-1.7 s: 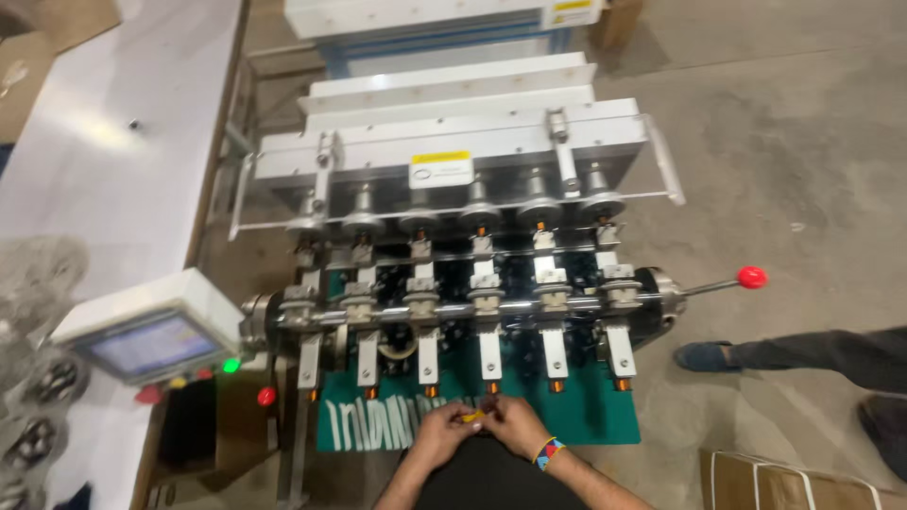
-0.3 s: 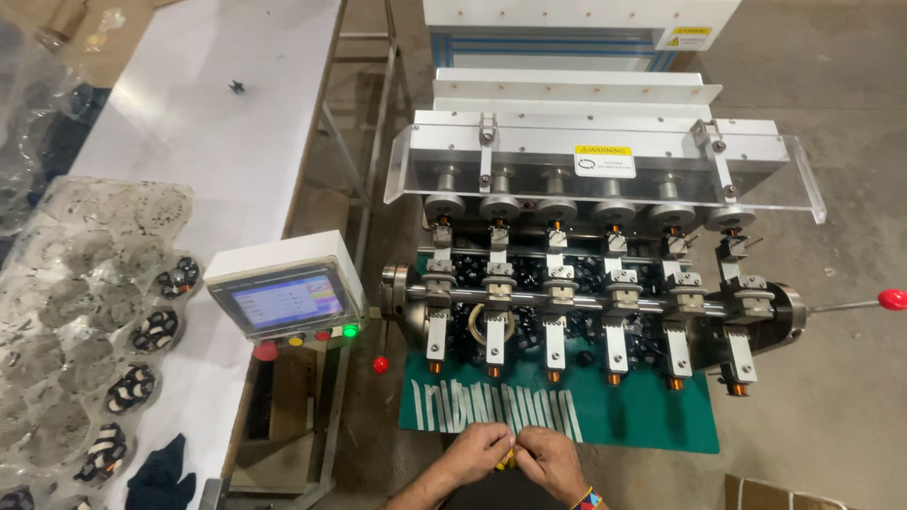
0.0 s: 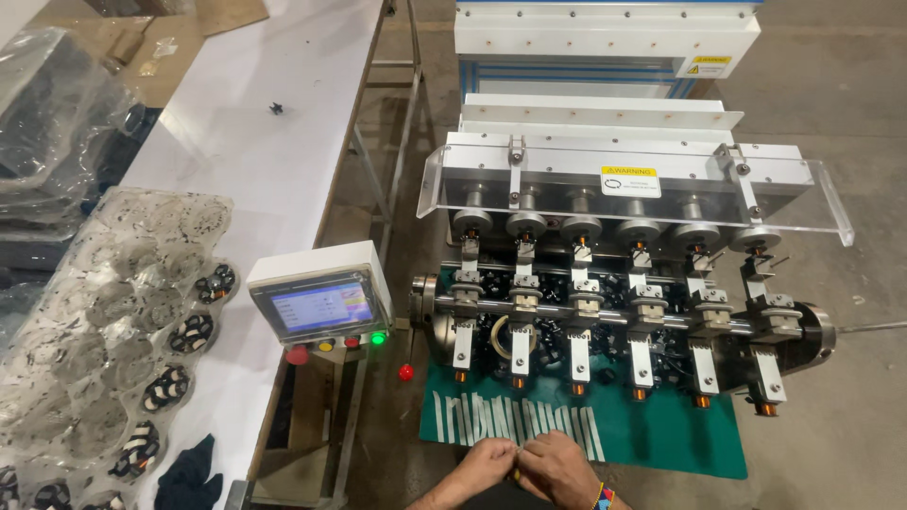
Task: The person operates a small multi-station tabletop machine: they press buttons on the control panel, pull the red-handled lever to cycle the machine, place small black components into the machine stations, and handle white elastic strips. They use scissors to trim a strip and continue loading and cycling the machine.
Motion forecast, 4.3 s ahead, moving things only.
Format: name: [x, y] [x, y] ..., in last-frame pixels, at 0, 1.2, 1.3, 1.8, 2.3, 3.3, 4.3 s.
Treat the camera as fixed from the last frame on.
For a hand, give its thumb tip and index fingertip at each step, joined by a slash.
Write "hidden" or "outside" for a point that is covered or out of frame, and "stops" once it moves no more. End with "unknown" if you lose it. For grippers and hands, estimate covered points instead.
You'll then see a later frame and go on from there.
small yellow piece: [517, 472] [492, 413] [487, 419] [460, 431] [459, 446] [457, 462] hidden
left hand: [521, 448]/[516, 463] [484, 394]/[487, 396] [474, 403]/[477, 402] [456, 435]/[445, 416] outside [447, 471]/[448, 467] [334, 438]/[329, 423]
right hand: [523, 478]/[527, 465] [492, 416]/[494, 406] [484, 416]/[488, 411] [561, 448]/[557, 440] [605, 460]/[601, 451] [459, 455]/[460, 450] unknown

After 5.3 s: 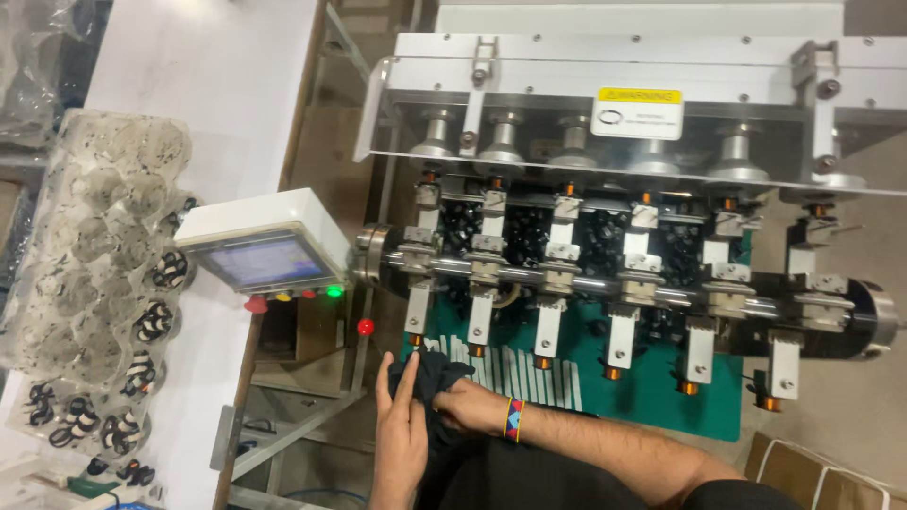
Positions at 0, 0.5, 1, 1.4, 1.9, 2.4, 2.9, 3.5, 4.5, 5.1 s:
dark cloth rag: [429, 380] [442, 394] [384, 413] [160, 427] [171, 445] stops
roll of masking tape: [499, 293] [499, 293] [499, 293] [499, 293] [499, 293] [509, 388] [643, 490] [624, 453] [614, 463] [597, 451]
left hand: [416, 396]/[405, 350] [449, 431]/[432, 366] [382, 427]/[367, 408] [192, 416]/[159, 417] [269, 392]/[247, 377] [486, 416]/[479, 370] [625, 451]/[617, 434] [636, 394]/[631, 378] [607, 428]/[599, 399] [608, 400]/[600, 375]
right hand: [434, 399]/[439, 410] [430, 389]/[435, 400] [391, 429]/[385, 431] [539, 407]/[545, 367] [529, 324]/[517, 299] [505, 414]/[511, 401] [625, 484]/[617, 488] [615, 439]/[605, 459] [597, 454]/[596, 453] [593, 435]/[585, 451]

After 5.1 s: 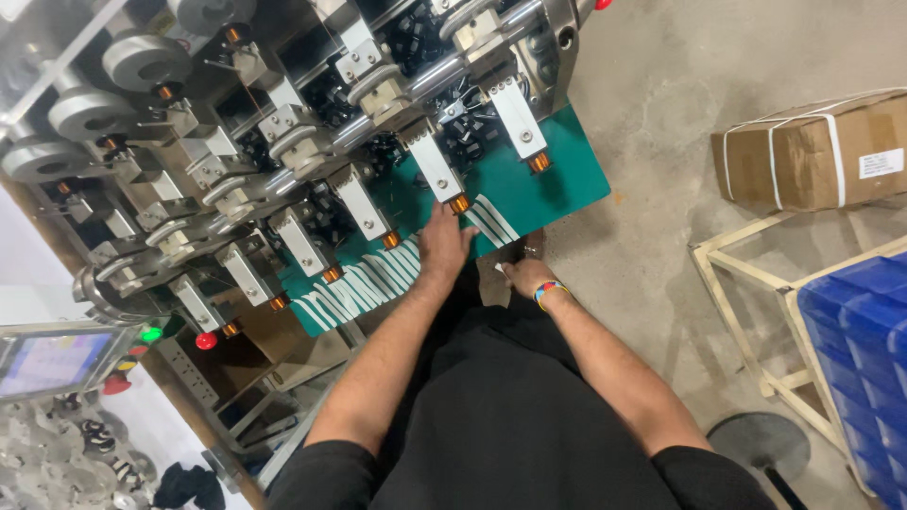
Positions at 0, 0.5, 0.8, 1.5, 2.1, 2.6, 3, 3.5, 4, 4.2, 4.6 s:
roll of masking tape: [505, 271] [511, 277] [496, 272] [498, 284] [489, 273] [544, 269] [339, 222] [308, 223] stops
black-handled scissors: [462, 106] [462, 106] [462, 106] [462, 106] [462, 106] hidden hidden hidden hidden [513, 123] [584, 176]
white tape strip: hidden [483, 247] [472, 228] [472, 228] [472, 228] [472, 228] [472, 228] [472, 228] [472, 228] [472, 228] hidden
white tape strip: hidden hidden hidden hidden [462, 249] [456, 231] [456, 231] [456, 231] [456, 231] [456, 231] hidden
left hand: [477, 226]/[457, 209] [470, 225]/[456, 217] [465, 236]/[443, 217] [454, 235]/[433, 218] [447, 226]/[440, 214] [413, 354]/[401, 347] [421, 367]/[431, 367] [404, 357]/[411, 355] [425, 320]/[428, 313] [417, 286]/[414, 284] [435, 222]/[435, 223]
right hand: [494, 260]/[501, 274] [503, 264]/[498, 278] [486, 271]/[500, 280] [483, 277]/[494, 282] [481, 261]/[479, 279] [522, 289]/[529, 276] [370, 240]/[347, 226] [484, 118]/[482, 111] [533, 77]/[522, 63] [527, 135]/[521, 120] [613, 192]/[598, 170]

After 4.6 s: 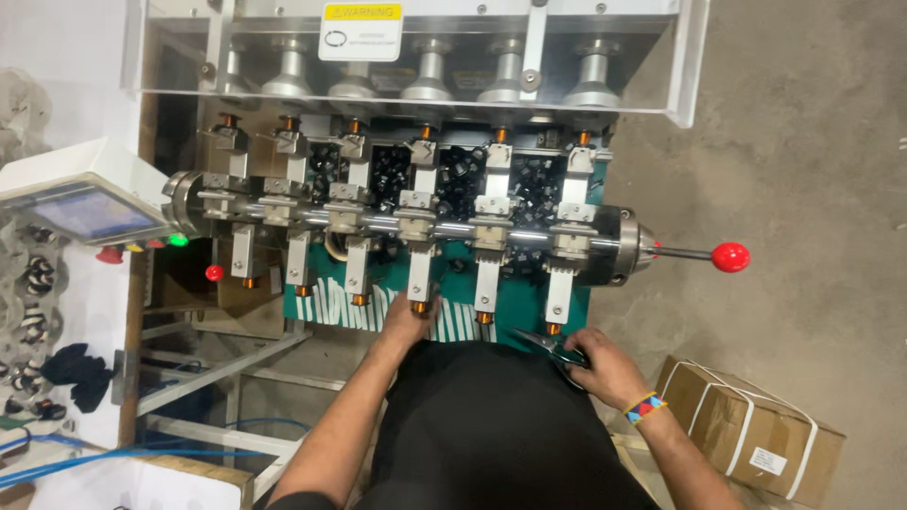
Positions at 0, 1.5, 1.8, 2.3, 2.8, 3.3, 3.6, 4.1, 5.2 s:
black-handled scissors: [558, 350] [694, 298] [638, 254] [545, 244] [551, 272] [459, 216] [489, 270] [415, 192] [334, 192]
left hand: [435, 300]/[434, 299] [611, 188]/[606, 182] [535, 157]/[524, 159] [492, 154]/[482, 156] [499, 174]/[491, 172] [413, 148]/[405, 149] [446, 164]/[441, 169] [355, 142]/[345, 152] [288, 151]/[281, 158]
right hand: [571, 368]/[570, 346] [714, 327]/[701, 275] [654, 280]/[654, 224] [568, 268]/[564, 221] [567, 298]/[568, 242] [473, 235]/[471, 192] [508, 294]/[498, 245] [419, 237]/[435, 172] [351, 224]/[352, 168]

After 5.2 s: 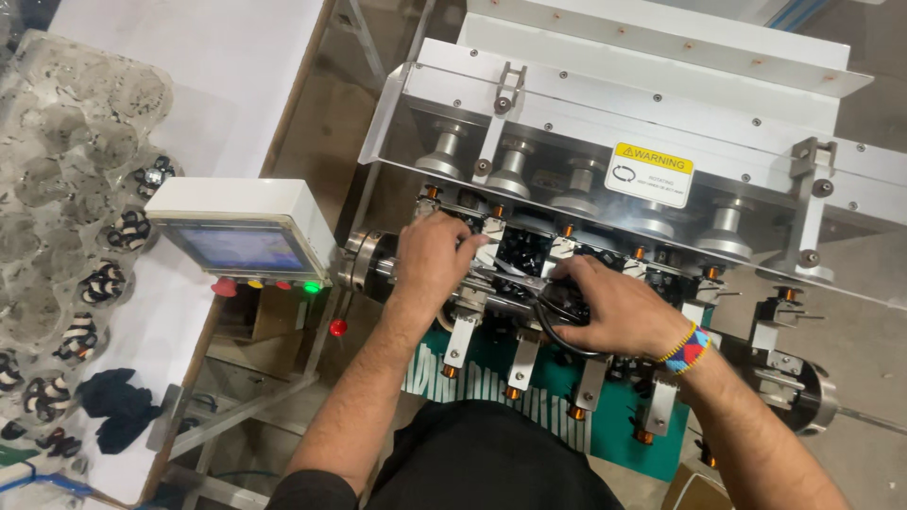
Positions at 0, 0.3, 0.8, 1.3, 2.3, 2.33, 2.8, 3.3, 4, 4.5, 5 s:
black-handled scissors: [541, 293] [508, 309] [520, 344] [439, 279] [625, 404] [626, 396] hidden hidden hidden hidden hidden
black bobbin with copper winding: [709, 459] [709, 459] [709, 459] [709, 459] [709, 459] [709, 459] [709, 459] [709, 459] [706, 463] outside [503, 459]
left hand: [487, 239]/[470, 241] [485, 222]/[477, 221] [509, 260]/[499, 259] [412, 207]/[405, 206] [445, 229]/[442, 226] [446, 227]/[442, 224] [663, 421]/[661, 408] [721, 483]/[723, 477] [630, 451]/[624, 448] outside [491, 436]/[507, 426]
right hand: [558, 331]/[557, 272] [529, 335]/[526, 290] [535, 375]/[532, 318] [457, 301]/[458, 258] [618, 400]/[628, 393] [624, 387]/[630, 382] [608, 388]/[604, 387] [641, 489]/[642, 476] [691, 431]/[666, 439] [615, 484]/outside [521, 506]/outside

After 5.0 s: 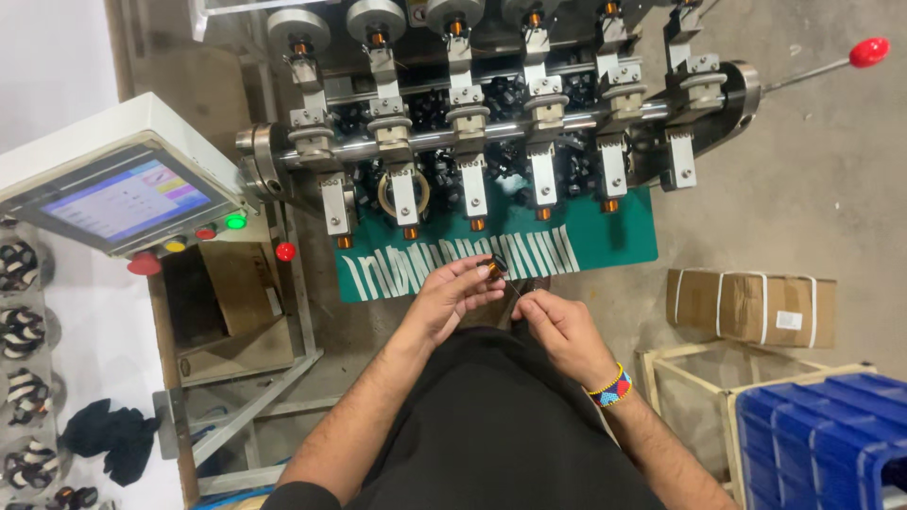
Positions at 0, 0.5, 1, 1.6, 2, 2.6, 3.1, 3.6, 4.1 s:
black bobbin with copper winding: [493, 269] [522, 265] [531, 255] [561, 256] [562, 268] [498, 292] [484, 292] [516, 284] [605, 251]
white tape strip: [570, 249] [570, 249] [570, 249] [558, 283] [570, 295] [496, 295] [495, 283] [516, 285] [601, 251]
left hand: [479, 267]/[491, 258] [514, 276]/[518, 250] [522, 266]/[514, 246] [552, 271]/[533, 238] [555, 281]/[558, 253] [478, 290]/[496, 285] [478, 309]/[488, 246] [509, 283]/[510, 277] [601, 218]/[577, 210]
right hand: [527, 306]/[521, 318] [520, 294]/[517, 304] [574, 243]/[572, 229] [575, 280]/[566, 265] [559, 277]/[555, 255] [514, 290]/[504, 281] [500, 292]/[499, 282] [527, 295]/[519, 269] [597, 256]/[597, 243]

